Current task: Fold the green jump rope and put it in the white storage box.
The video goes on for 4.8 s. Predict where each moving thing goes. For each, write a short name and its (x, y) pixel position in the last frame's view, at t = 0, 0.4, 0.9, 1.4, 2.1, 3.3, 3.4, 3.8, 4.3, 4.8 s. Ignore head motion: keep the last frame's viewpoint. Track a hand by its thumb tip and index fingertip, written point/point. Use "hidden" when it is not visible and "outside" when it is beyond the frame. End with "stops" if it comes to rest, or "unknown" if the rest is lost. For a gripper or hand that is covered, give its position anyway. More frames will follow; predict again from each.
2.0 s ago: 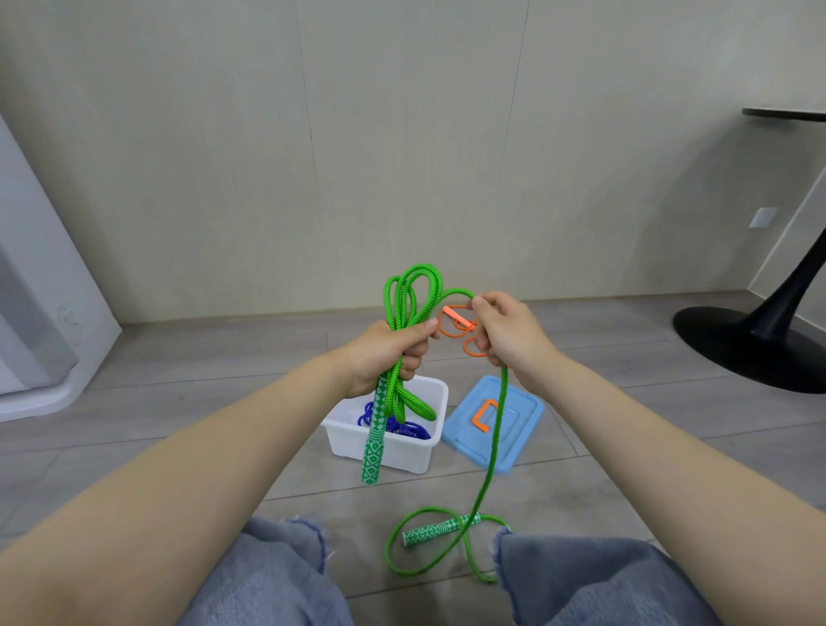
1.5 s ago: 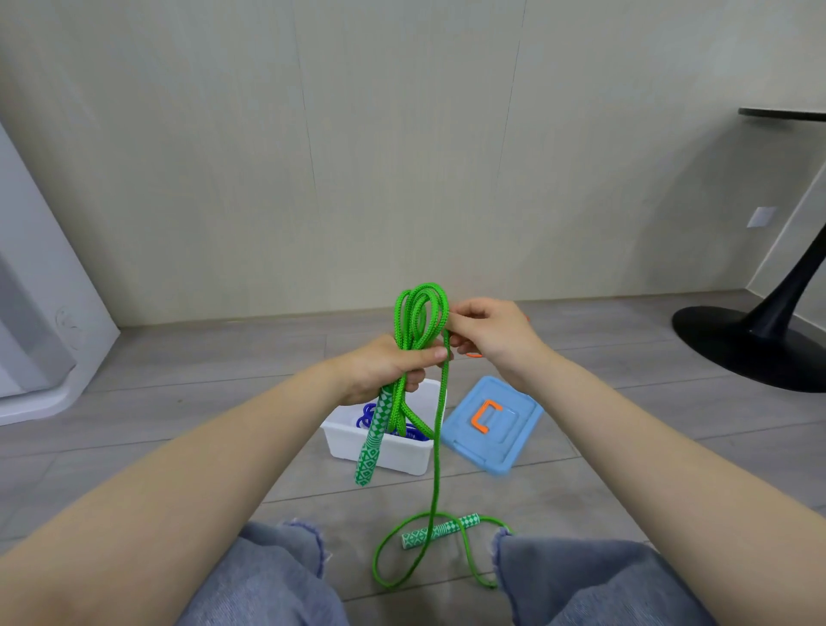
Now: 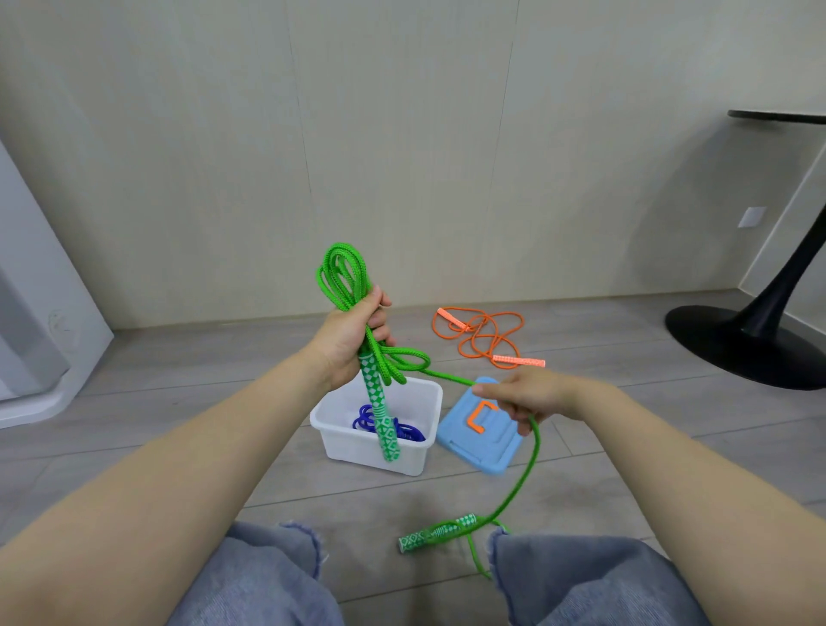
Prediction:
green jump rope: (366, 336) (361, 336) (383, 349) (407, 356) (372, 340) (337, 319) (336, 322) (366, 335) (402, 356) (362, 340)
left hand: (379, 288)/(385, 304) (375, 291)/(384, 298) (413, 322)/(423, 333) (444, 355)/(445, 360) (404, 311)/(392, 328) (341, 278)/(347, 291) (340, 281)/(345, 293) (387, 304)/(399, 317) (434, 341)/(434, 359) (391, 312)/(371, 328)
right hand: (471, 391)/(507, 413) (487, 387)/(504, 400) (453, 336)/(445, 343) (432, 337)/(442, 321) (467, 320)/(460, 344) (511, 383)/(520, 414) (517, 361)/(521, 381) (460, 323)/(457, 322) (437, 332)/(429, 332) (489, 388)/(487, 402)

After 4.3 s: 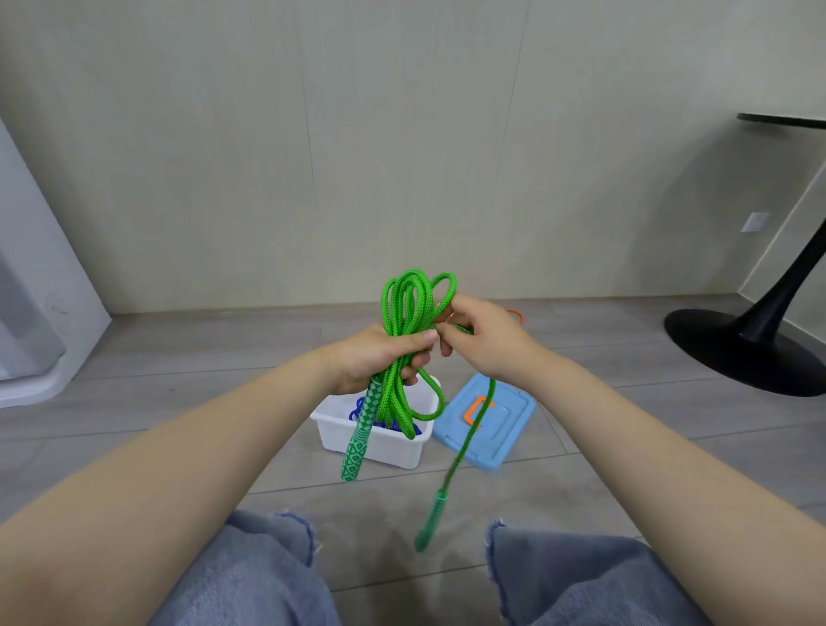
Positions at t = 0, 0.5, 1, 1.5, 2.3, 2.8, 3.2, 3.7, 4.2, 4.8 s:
green jump rope: (403, 348) (363, 331) (355, 328) (454, 528) (456, 478) (439, 435) (449, 417) (457, 419) (435, 389) (442, 450)
left hand: (436, 334)/(435, 352) (393, 304)/(373, 319) (391, 318)/(367, 321) (447, 559)/(434, 548) (441, 482)/(442, 478) (405, 412)/(417, 398) (418, 395)/(469, 349) (446, 418)/(454, 366) (434, 411)/(471, 357) (421, 445)/(431, 429)
right hand: (439, 326)/(431, 325) (490, 383)/(486, 397) (486, 362)/(484, 372) (422, 346)/(453, 362) (460, 473)/(468, 478) (470, 342)/(474, 366) (482, 329)/(483, 351) (477, 333)/(477, 351) (420, 451)/(413, 473) (449, 406)/(463, 418)

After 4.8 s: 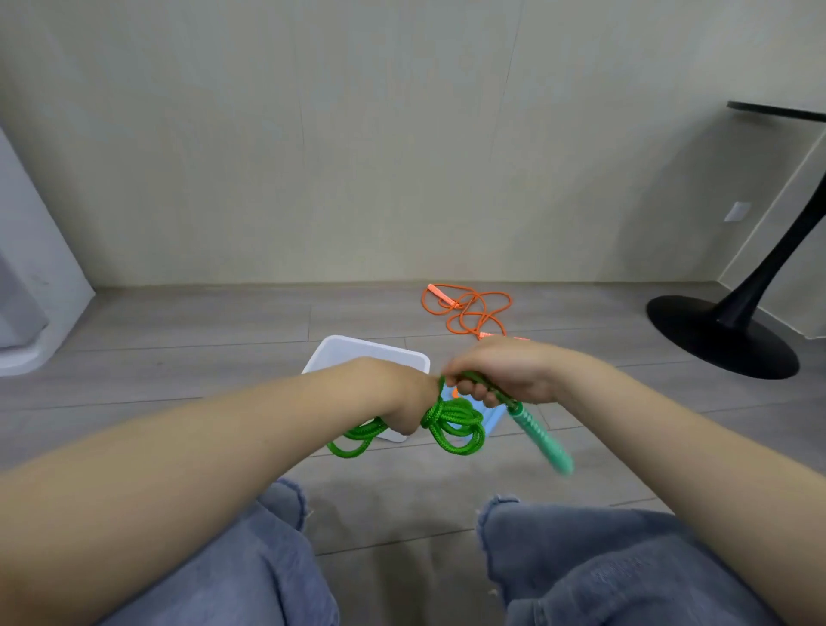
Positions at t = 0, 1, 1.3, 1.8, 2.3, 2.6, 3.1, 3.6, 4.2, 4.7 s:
green jump rope: (432, 416) (410, 327) (412, 308) (413, 290) (431, 313) (434, 330) (435, 325) (443, 329) (439, 344) (436, 342)
left hand: (412, 412)/(422, 398) (425, 344)/(425, 340) (424, 313)/(438, 294) (423, 281)/(435, 262) (446, 296)/(450, 290) (450, 312)/(455, 339) (444, 303)/(439, 294) (447, 302)/(467, 326) (429, 321)/(432, 344) (424, 341)/(422, 356)
right hand: (441, 373)/(454, 384) (421, 344)/(418, 373) (418, 353)/(416, 337) (431, 313)/(415, 314) (421, 355)/(413, 343) (444, 370)/(434, 373) (438, 370)/(429, 349) (452, 367)/(436, 363) (455, 372)/(445, 372) (439, 362)/(454, 358)

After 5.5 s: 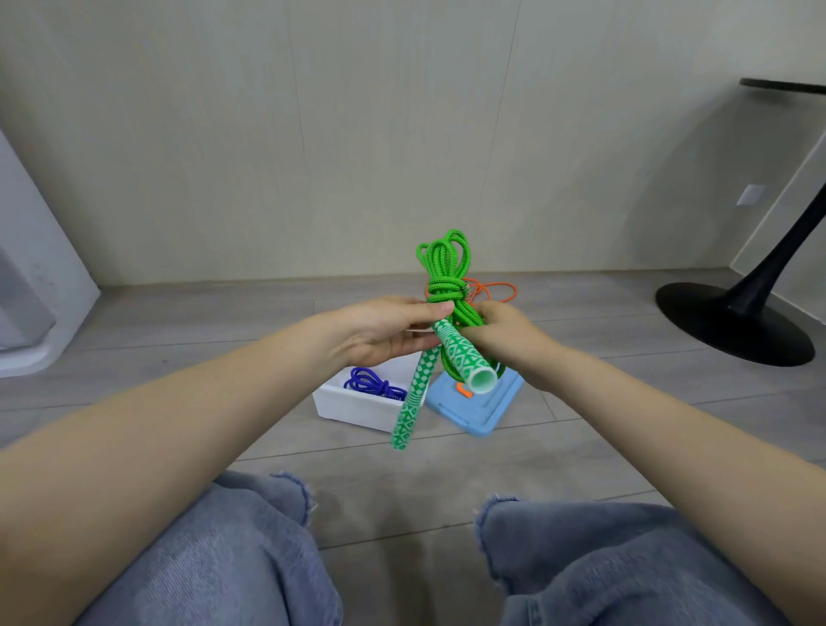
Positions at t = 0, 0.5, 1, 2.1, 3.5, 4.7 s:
green jump rope: (452, 305) (419, 298) (414, 303) (415, 265) (397, 304) (404, 291)
left hand: (450, 308)/(459, 314) (408, 292)/(412, 295) (399, 294)/(401, 287) (409, 264)/(429, 271) (412, 285)/(432, 284) (426, 267)/(452, 283)
right hand: (457, 334)/(452, 335) (412, 341)/(399, 328) (381, 355)/(384, 319) (446, 291)/(438, 269) (440, 304)/(445, 284) (412, 281)/(415, 274)

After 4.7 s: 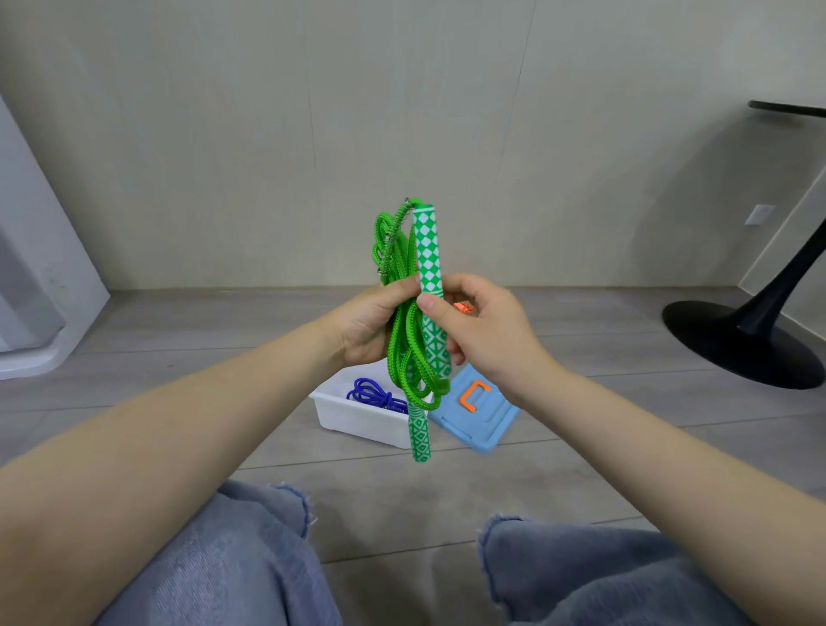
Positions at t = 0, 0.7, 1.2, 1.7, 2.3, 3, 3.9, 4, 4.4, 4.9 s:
green jump rope: (412, 306) (412, 299) (422, 294) (429, 297) (430, 300) (433, 294) (376, 288) (389, 292) (405, 295) (383, 304)
left hand: (434, 283)/(459, 299) (433, 278)/(434, 293) (419, 270)/(432, 270) (434, 272)/(436, 274) (436, 271)/(443, 282) (435, 274)/(445, 285) (380, 256)/(376, 258) (398, 264)/(396, 265) (412, 259)/(416, 265) (385, 273)/(379, 275)
right hand: (420, 296)/(423, 289) (411, 328)/(442, 341) (454, 305)/(452, 337) (420, 364)/(421, 329) (442, 382)/(424, 338) (448, 368)/(428, 351) (451, 438)/(446, 432) (439, 427)/(438, 431) (413, 366)/(405, 369) (431, 355)/(459, 383)

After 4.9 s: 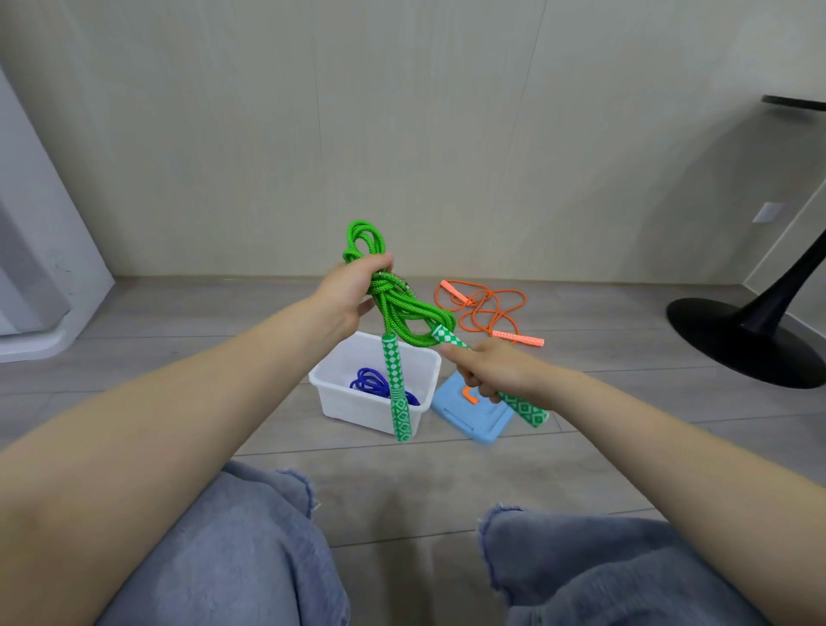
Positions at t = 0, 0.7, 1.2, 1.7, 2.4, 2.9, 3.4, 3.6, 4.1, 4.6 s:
green jump rope: (391, 293) (343, 299) (388, 288) (445, 320) (460, 316) (414, 361) (394, 365) (388, 374) (384, 380) (390, 385)
left hand: (393, 262)/(387, 264) (322, 270)/(325, 266) (378, 253)/(378, 254) (451, 284)/(451, 294) (396, 357)/(398, 343) (379, 371)/(369, 352) (361, 380)/(365, 363) (358, 378)/(365, 377) (365, 360)/(373, 346) (353, 389)/(379, 371)
right hand: (439, 344)/(466, 373) (427, 339)/(465, 361) (421, 335)/(440, 295) (428, 347)/(449, 354) (450, 322)/(460, 329) (425, 354)/(423, 348) (413, 365)/(401, 352) (405, 372)/(394, 364) (418, 386)/(395, 371) (423, 381)/(409, 381)

